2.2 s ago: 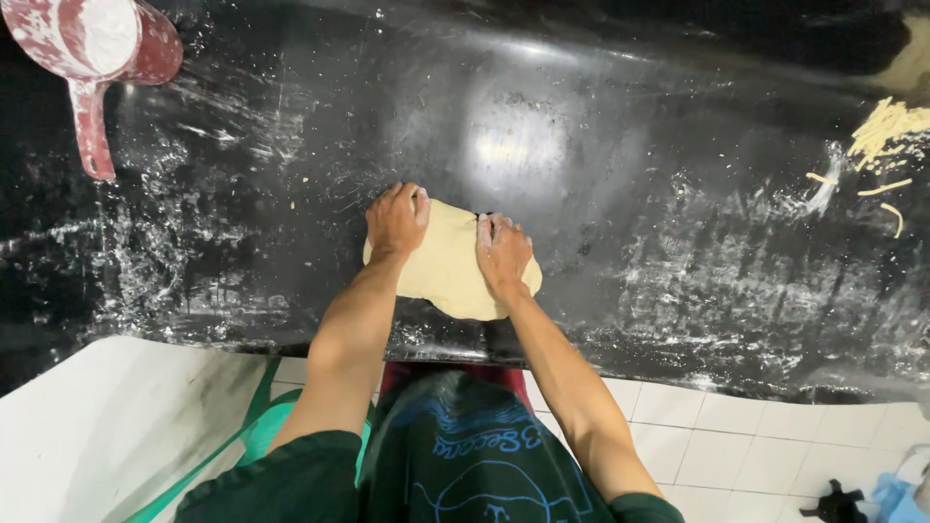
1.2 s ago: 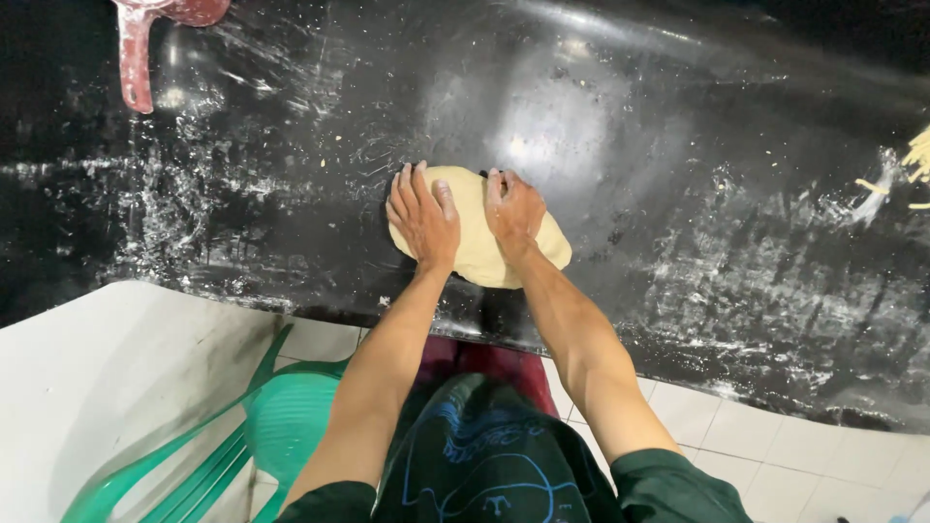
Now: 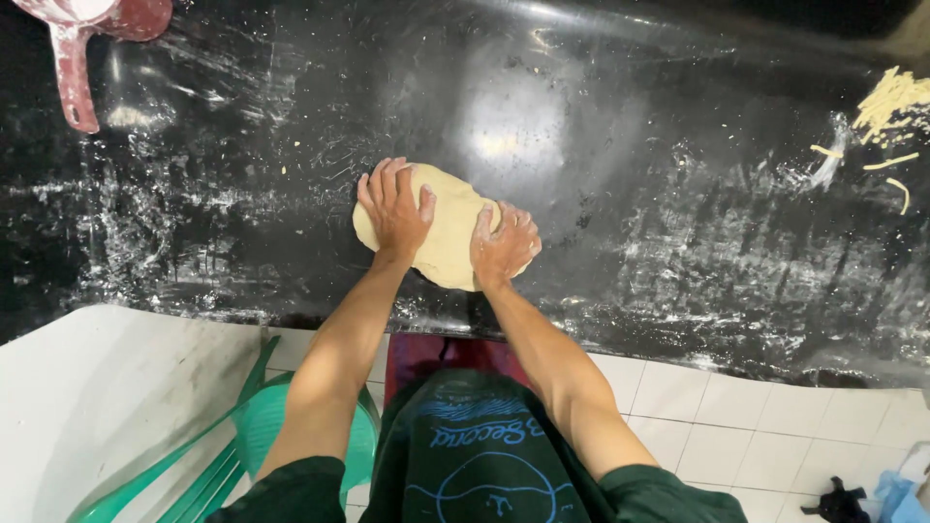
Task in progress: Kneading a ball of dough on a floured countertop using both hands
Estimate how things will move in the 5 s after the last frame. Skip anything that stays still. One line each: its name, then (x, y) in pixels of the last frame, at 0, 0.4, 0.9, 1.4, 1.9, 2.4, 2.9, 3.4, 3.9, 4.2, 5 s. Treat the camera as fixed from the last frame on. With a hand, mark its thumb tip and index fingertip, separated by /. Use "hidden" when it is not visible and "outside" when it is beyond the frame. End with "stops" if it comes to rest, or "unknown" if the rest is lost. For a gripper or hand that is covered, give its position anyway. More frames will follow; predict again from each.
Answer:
left hand: (424, 189)/(414, 174) (474, 205)/(469, 187) (475, 187)/(464, 191) (478, 184)/(468, 183) (456, 188)/(440, 168) (454, 198)/(447, 176) (433, 190)/(427, 173) (387, 186)/(374, 188) (361, 231)/(360, 235) stops
right hand: (487, 210)/(497, 209) (486, 204)/(488, 218) (485, 199)/(487, 186) (490, 184)/(491, 182) (481, 170)/(486, 190) (482, 198)/(484, 188) (503, 214)/(508, 209) (497, 203)/(509, 199) (525, 245)/(538, 243) (515, 236)/(521, 248) (504, 247)/(511, 247)

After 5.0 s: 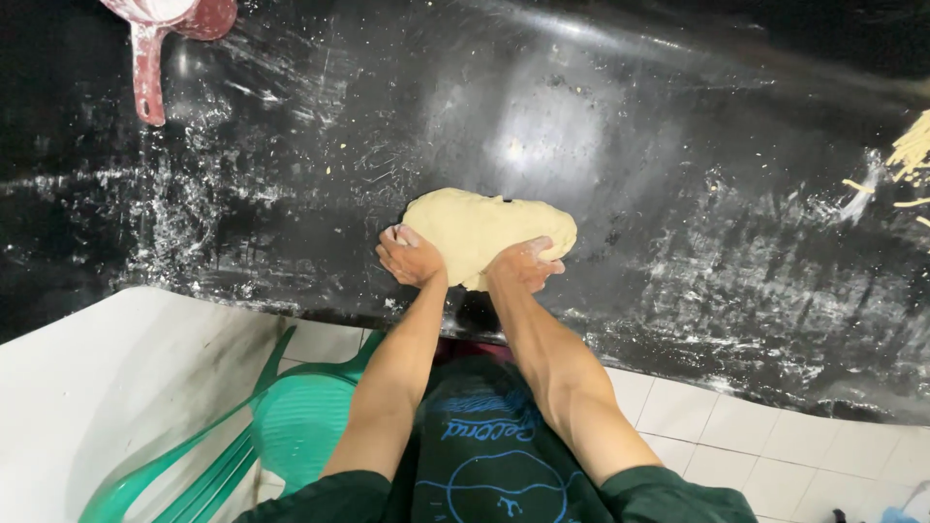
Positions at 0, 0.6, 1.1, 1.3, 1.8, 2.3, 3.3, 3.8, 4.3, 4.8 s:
pale yellow dough: (484, 235) (482, 236) (480, 237) (479, 237) (474, 231) (473, 213) (474, 215) (471, 212) (472, 212) (480, 209)
left hand: (397, 230)/(394, 231) (454, 191)/(435, 196) (441, 177)/(436, 187) (441, 174)/(432, 187) (438, 158)/(431, 129) (425, 141)/(416, 112) (469, 134)/(458, 141) (469, 121)/(455, 122) (457, 118)/(453, 119) (470, 185)/(463, 167)
right hand: (531, 256)/(538, 256) (548, 241)/(555, 257) (538, 245)/(545, 258) (563, 248)/(584, 247) (552, 223)/(571, 219) (522, 196)/(544, 173) (526, 177)/(529, 182) (492, 147)/(493, 145) (475, 150)/(485, 166) (475, 141)/(487, 163)

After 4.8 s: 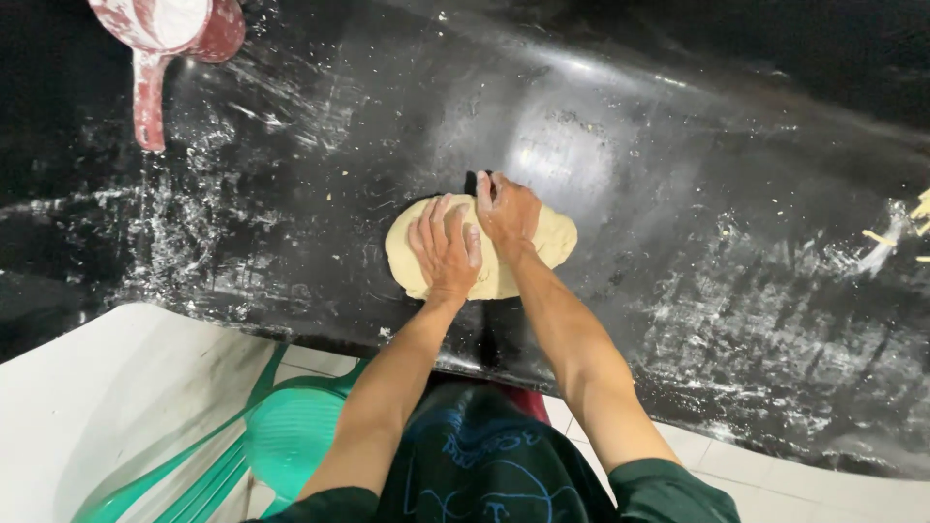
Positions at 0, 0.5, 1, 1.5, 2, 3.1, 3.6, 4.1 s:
pale yellow dough: (481, 247) (477, 239) (473, 234) (473, 238) (474, 232) stops
left hand: (472, 225)/(465, 206) (477, 200)/(466, 188) (448, 221)/(440, 203) (411, 216)/(398, 200) (413, 216)/(399, 197) (469, 274)/(446, 202) (468, 278)/(439, 196) (477, 284)/(440, 198)
right hand: (480, 177)/(491, 197) (502, 235)/(503, 224) (491, 209)/(501, 211) (473, 262)/(489, 233) (459, 292)/(485, 228) (492, 285)/(538, 198) (518, 237)/(571, 190) (506, 255)/(551, 221)

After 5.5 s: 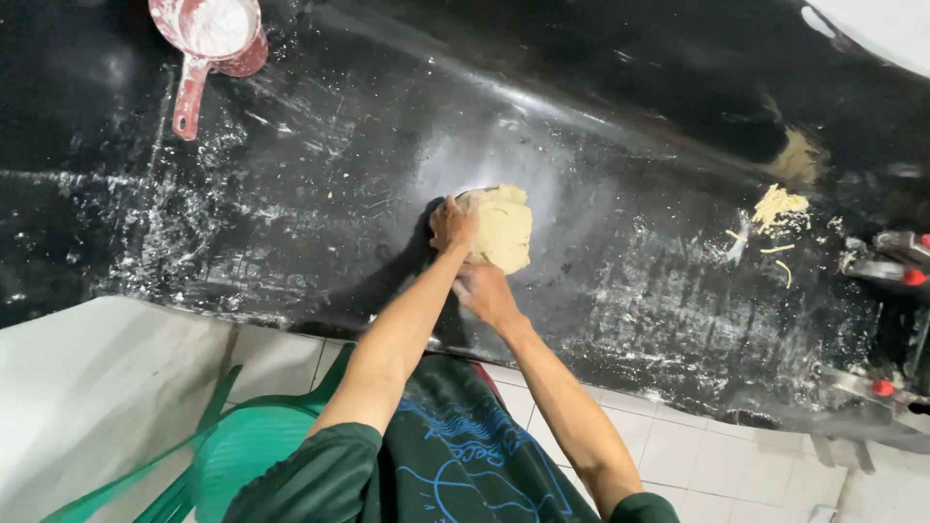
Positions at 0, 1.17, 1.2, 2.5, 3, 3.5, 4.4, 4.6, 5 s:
pale yellow dough: (491, 228) (479, 221) (477, 222) (474, 230) (467, 229) (473, 234) (470, 226) (473, 224) (472, 233)
left hand: (472, 196)/(451, 197) (444, 205)/(441, 202) (444, 204)/(441, 201) (447, 186)/(434, 183) (434, 180)/(430, 191) (440, 207)/(438, 200) (439, 173)/(436, 194) (437, 180)/(433, 201) (425, 212)/(413, 202)
right hand: (449, 280)/(446, 277) (522, 216)/(516, 220) (521, 218)/(515, 220) (503, 186)/(509, 189) (504, 182)/(506, 187) (497, 205)/(504, 187) (504, 189)/(503, 181) (508, 181)/(501, 176) (515, 208)/(522, 204)

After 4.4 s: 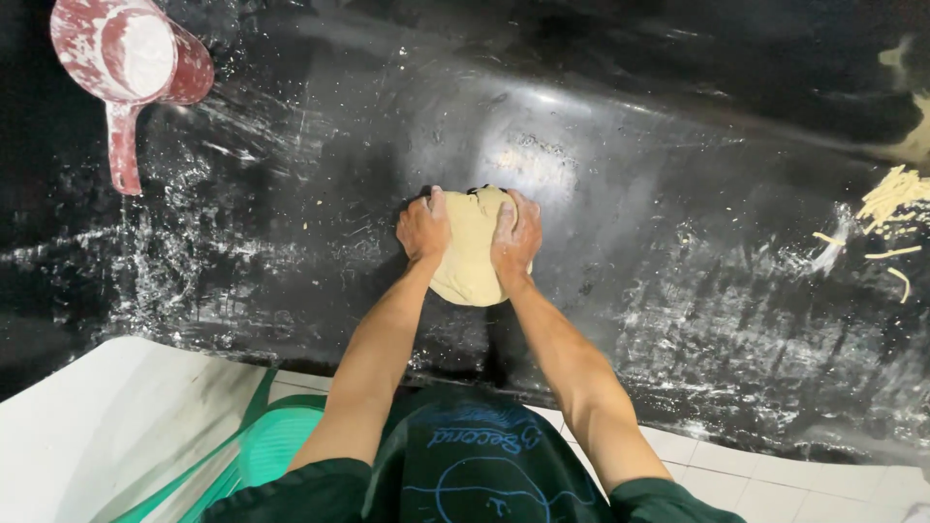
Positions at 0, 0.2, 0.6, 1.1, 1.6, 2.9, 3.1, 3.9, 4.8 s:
left hand: (434, 187)/(436, 206) (428, 199)/(431, 218) (413, 241)/(402, 228) (435, 213)/(438, 202) (424, 217)/(437, 204) (431, 238)/(431, 213) (432, 238)/(429, 216) (443, 221)/(437, 224) (424, 257)/(422, 251)
right hand: (508, 205)/(509, 193) (513, 196)/(506, 188) (523, 226)/(535, 217) (534, 227)/(528, 233) (530, 224)/(529, 230) (534, 238)/(531, 233) (532, 231)/(526, 236) (527, 248)/(534, 246) (512, 205)/(515, 204)

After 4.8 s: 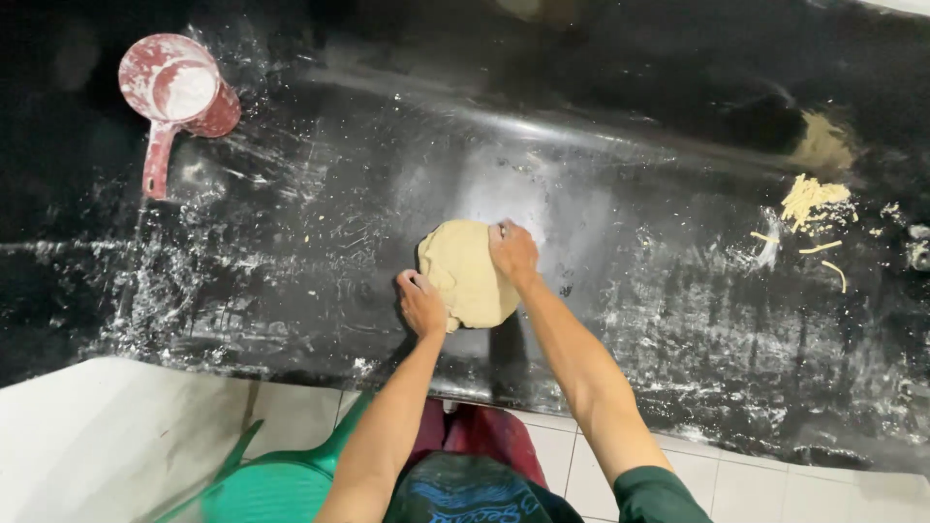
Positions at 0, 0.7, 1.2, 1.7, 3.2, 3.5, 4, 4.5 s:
left hand: (415, 276)/(413, 273) (436, 238)/(426, 242) (430, 220)/(429, 234) (419, 268)/(409, 269) (443, 247)/(430, 254) (428, 233)/(428, 249) (429, 231)/(428, 247) (419, 258)/(406, 260)
right hand: (492, 226)/(494, 229) (508, 252)/(522, 250) (506, 255)/(519, 251) (502, 238)/(537, 228) (496, 250)/(521, 249) (498, 242)/(516, 239) (495, 245)/(514, 238) (503, 246)/(517, 234)

